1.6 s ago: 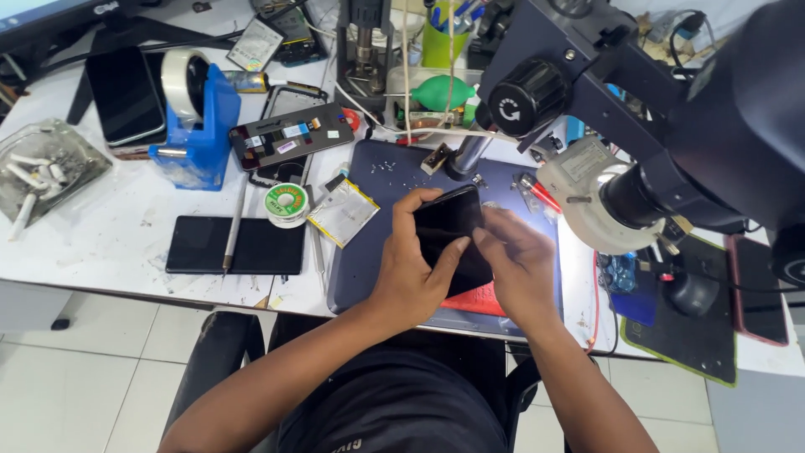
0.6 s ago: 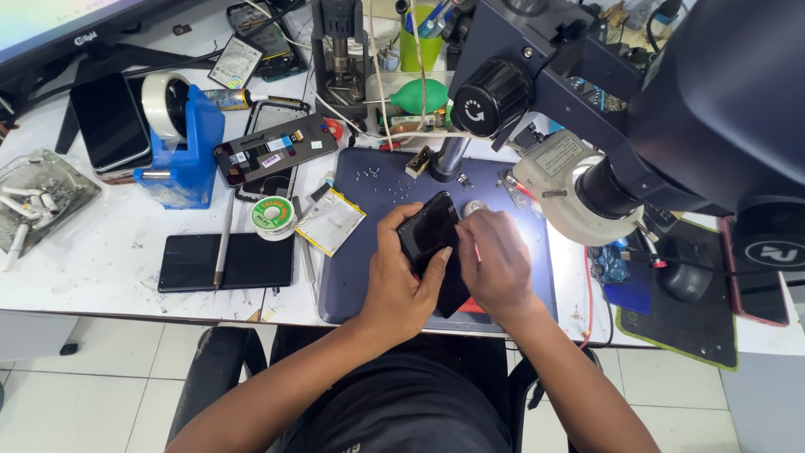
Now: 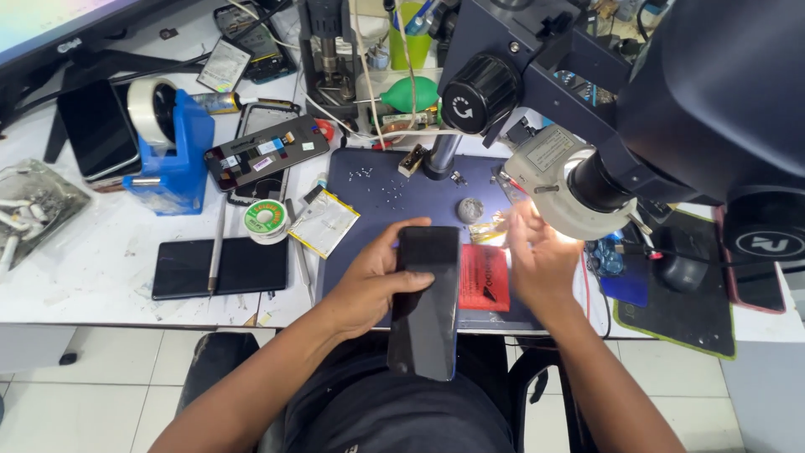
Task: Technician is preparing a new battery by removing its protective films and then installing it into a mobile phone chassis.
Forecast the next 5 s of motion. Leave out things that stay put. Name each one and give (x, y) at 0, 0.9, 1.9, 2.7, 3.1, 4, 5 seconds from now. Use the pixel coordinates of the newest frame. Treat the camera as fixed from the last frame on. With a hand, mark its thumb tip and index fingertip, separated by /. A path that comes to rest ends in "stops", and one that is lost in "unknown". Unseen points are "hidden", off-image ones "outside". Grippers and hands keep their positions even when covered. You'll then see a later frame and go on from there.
black smartphone: (424, 302) (421, 246) (425, 241) (405, 241) (414, 249) (415, 250) (426, 245)
left hand: (424, 275)/(419, 223) (446, 239)/(399, 177) (449, 241)/(392, 179) (445, 251)/(385, 179) (444, 263)/(393, 181) (442, 265)/(396, 196) (436, 276)/(405, 187)
right hand: (516, 214)/(527, 231) (453, 272)/(434, 253) (471, 278)/(466, 263) (524, 257)/(514, 242) (455, 250)/(441, 225) (458, 252)/(439, 225) (473, 245)/(450, 236)

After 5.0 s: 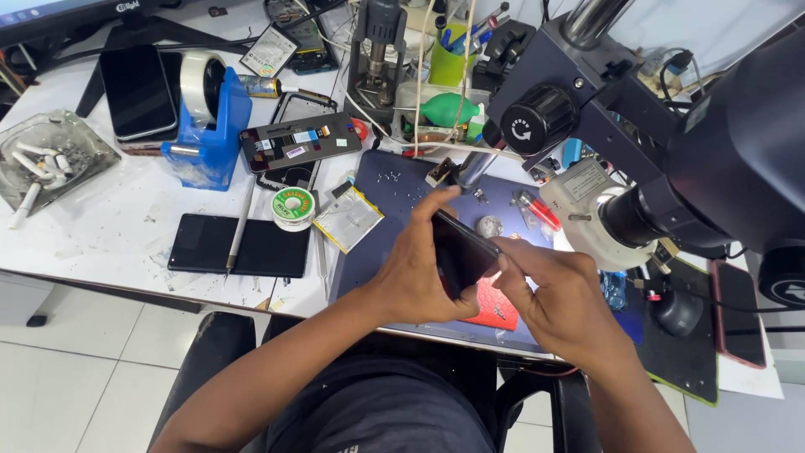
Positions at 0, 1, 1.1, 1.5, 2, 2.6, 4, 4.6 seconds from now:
black smartphone: (463, 254) (493, 304) (503, 312) (505, 320) (436, 246) (433, 249) (443, 249) (454, 250)
left hand: (465, 286)/(453, 197) (482, 320)/(479, 230) (492, 326)/(493, 234) (483, 337)/(469, 237) (414, 218)/(403, 180) (402, 221)/(417, 186) (398, 217)/(440, 178) (433, 256)/(462, 198)
right hand: (510, 261)/(487, 249) (462, 276)/(514, 305) (475, 294)/(529, 320) (473, 278)/(508, 305) (446, 283)/(447, 244) (453, 287)/(449, 237) (425, 303)/(467, 239) (445, 303)/(468, 239)

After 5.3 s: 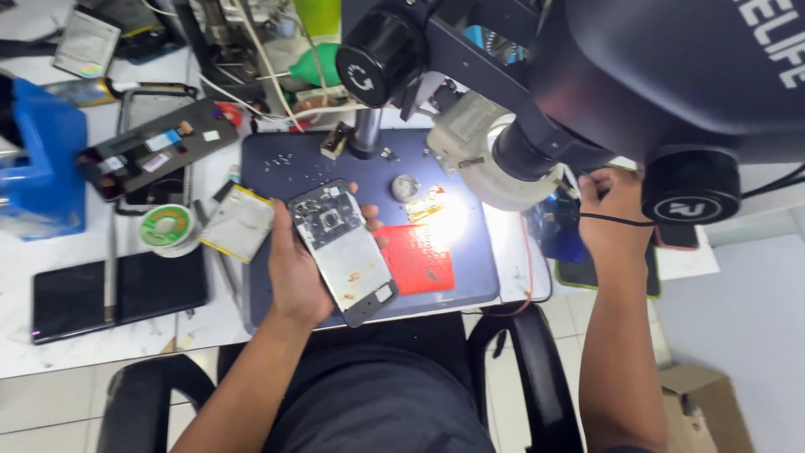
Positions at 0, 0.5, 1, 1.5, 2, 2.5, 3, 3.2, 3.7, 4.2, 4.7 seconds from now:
black smartphone: (342, 252) (362, 269) (358, 272) (358, 271) (359, 274) (347, 265) (347, 252) (354, 246) (349, 252) (364, 277) (363, 284)
slim screwdriver with red cap: (580, 215) (583, 226) (416, 250) (404, 251) (405, 257) (446, 237) (555, 193) (550, 208) (550, 208) hidden hidden
left hand: (273, 201)/(350, 184) (323, 200)/(398, 229) (318, 202)/(392, 216) (318, 202)/(384, 211) (319, 204)/(389, 213) (294, 197)/(368, 204) (276, 196)/(334, 172) (283, 190)/(346, 169) (286, 195)/(348, 169) (319, 204)/(391, 191) (328, 206)/(391, 193)
right hand: (576, 178)/(588, 178) (561, 210)/(558, 205) (436, 247)/(445, 253) (432, 256)/(420, 233) (430, 260)/(420, 241) (473, 234)/(472, 227) (546, 181)/(549, 194) (408, 292)/(406, 295) (404, 303)/(387, 309) (405, 273)/(389, 286) (404, 265)/(390, 277)

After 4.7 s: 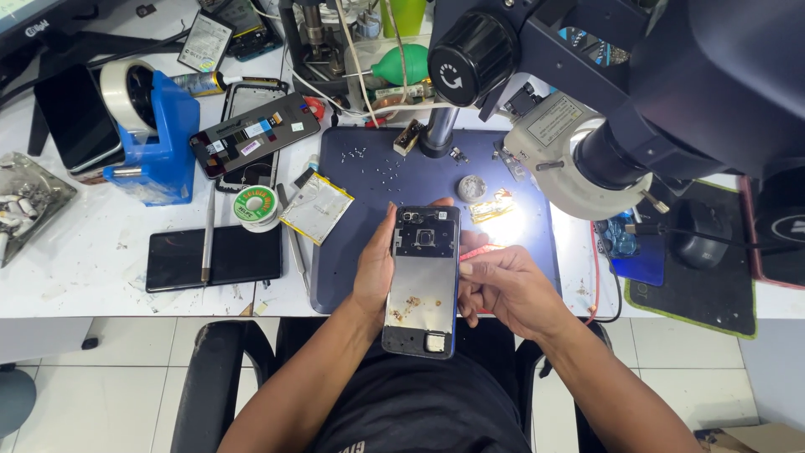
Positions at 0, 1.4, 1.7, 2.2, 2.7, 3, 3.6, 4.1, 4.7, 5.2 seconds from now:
black smartphone: (421, 282) (420, 269) (412, 269) (452, 262) (485, 256) (435, 264) (414, 258) (414, 251) stops
slim screwdriver with red cap: hidden (507, 265) (466, 250) (468, 246) (471, 242) (472, 240) (664, 223) (635, 223) stops
left hand: (398, 204)/(459, 197) (378, 205)/(434, 196) (378, 204)/(434, 197) unknown
right hand: (463, 268)/(447, 279) (513, 257)/(519, 257) (493, 246)/(496, 249) unknown

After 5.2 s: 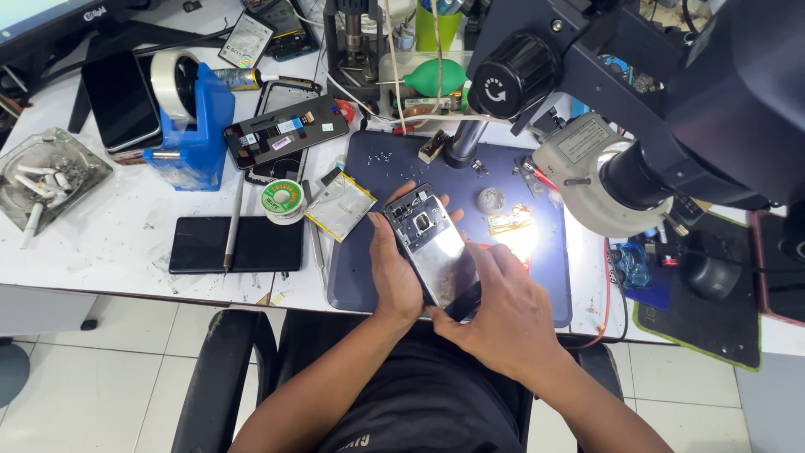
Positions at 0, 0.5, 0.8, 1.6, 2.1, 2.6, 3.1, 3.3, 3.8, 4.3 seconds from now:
black smartphone: (436, 252) (433, 250) (433, 246) (441, 267) (441, 264) (432, 262) (422, 256) (414, 248) (378, 254) (410, 240)
left hand: (371, 216)/(413, 187) (377, 206)/(416, 187) (375, 207)/(416, 186) (396, 194)/(451, 188) (410, 186)/(470, 193) (400, 185)/(460, 191) (389, 183)/(450, 182) (378, 177)/(440, 173) (330, 186)/(391, 174) (363, 185)/(389, 173)
right hand: (433, 314)/(458, 245) (430, 311)/(460, 247) (425, 303)/(461, 243) (469, 210)/(469, 216) (489, 214)/(489, 222) (568, 227)/(564, 225) (561, 187)/(570, 176) (518, 234)/(523, 222) (454, 225)/(452, 229) (415, 281)/(432, 210)

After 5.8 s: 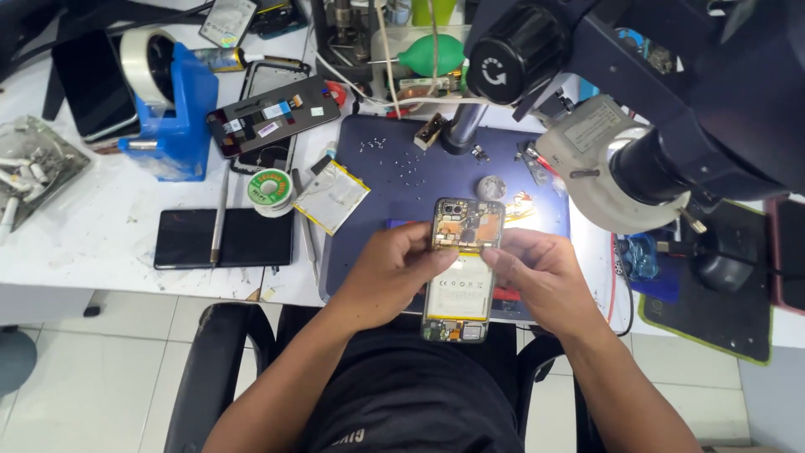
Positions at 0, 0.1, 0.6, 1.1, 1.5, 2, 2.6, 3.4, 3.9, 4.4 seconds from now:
black smartphone: (462, 271) (461, 273) (459, 264) (460, 264) (443, 252) (431, 238) (406, 233) (421, 204) (421, 216) (406, 241)
metal tweezers: (307, 240) (307, 240) (307, 240) (307, 240) (307, 240) (307, 240) (307, 240) (307, 240) (364, 222) (456, 191)
left hand: (456, 253)/(461, 248) (455, 253)/(461, 247) (451, 250)/(455, 240) (450, 248)/(455, 236) (411, 210)/(462, 219) (399, 204)/(456, 206) (368, 200)/(419, 194) (403, 212)/(408, 187) (433, 212)/(450, 195) (366, 204)/(432, 205)
right hand: (477, 251)/(471, 262) (475, 249)/(470, 263) (482, 248)/(490, 235) (478, 255)/(494, 239) (458, 254)/(483, 233) (454, 262)/(466, 241) (566, 227)/(570, 231) (375, 242)/(366, 249) (276, 243)/(284, 260) (462, 220)/(455, 209)

